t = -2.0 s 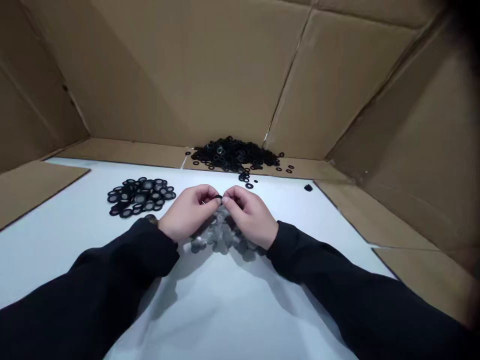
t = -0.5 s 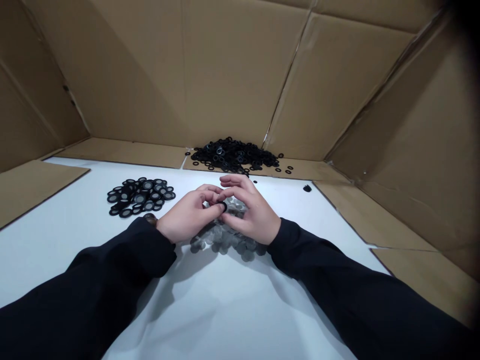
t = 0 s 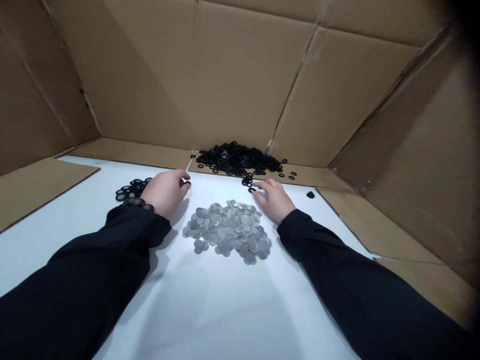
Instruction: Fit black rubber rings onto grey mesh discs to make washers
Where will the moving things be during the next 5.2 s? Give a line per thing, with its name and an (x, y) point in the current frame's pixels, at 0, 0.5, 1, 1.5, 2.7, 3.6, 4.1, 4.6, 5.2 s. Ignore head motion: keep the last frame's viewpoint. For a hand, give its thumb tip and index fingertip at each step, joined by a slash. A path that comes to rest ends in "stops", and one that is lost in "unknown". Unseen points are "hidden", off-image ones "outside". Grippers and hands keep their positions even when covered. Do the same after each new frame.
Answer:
black rubber ring: (252, 189) (253, 187) (227, 197) (223, 198) (226, 199) (229, 199) (227, 196) (228, 202) (227, 195)
grey mesh disc: hidden hidden hidden (234, 211) (228, 201) (229, 202) (228, 198) (229, 203) (227, 197)
left hand: (192, 185)/(192, 184) (179, 181)/(180, 180) (229, 194)/(227, 202) (225, 195)/(222, 201) (227, 198)/(227, 205) (229, 202)/(227, 210) (230, 194)/(228, 200) (230, 204)/(228, 211) (231, 196)/(229, 199)
right hand: (254, 192)/(252, 185) (253, 191)/(254, 186) (232, 203)/(230, 194) (236, 212)/(236, 212) (229, 200)/(239, 200) (231, 201)/(232, 205) (229, 199)/(231, 202) (230, 202)/(231, 206) (232, 199)/(230, 202)

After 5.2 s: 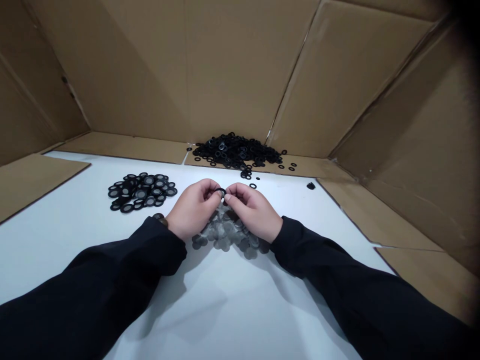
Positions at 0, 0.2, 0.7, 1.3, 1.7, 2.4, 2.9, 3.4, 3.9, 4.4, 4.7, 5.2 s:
left hand: (225, 193)/(223, 197) (226, 200)/(224, 205) (226, 192)/(224, 197) (224, 195)/(222, 199) (224, 187)/(222, 193) (227, 195)/(225, 200) (228, 202)/(226, 206) (227, 192)/(224, 197) (227, 198)/(225, 204) stops

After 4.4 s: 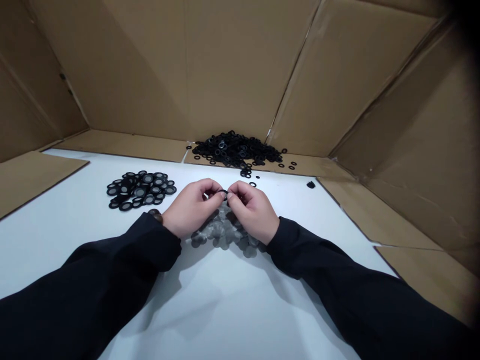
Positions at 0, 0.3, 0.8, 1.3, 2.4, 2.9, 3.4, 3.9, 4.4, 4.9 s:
black rubber ring: (223, 194) (223, 196) (224, 194) (226, 194) (222, 194) (222, 192) (222, 195) (219, 184) (223, 194) (222, 194)
grey mesh disc: (223, 195) (223, 197) (224, 195) (226, 195) (222, 195) (222, 192) (222, 195) (219, 185) (223, 195) (222, 194)
left hand: (226, 194)/(225, 199) (224, 196)/(223, 201) (228, 191)/(226, 200) (228, 192)/(223, 202) (226, 195)/(223, 200) (227, 191)/(225, 199) (226, 194)/(223, 201) (226, 183)/(223, 190) (226, 195)/(224, 200) (224, 192)/(222, 197)

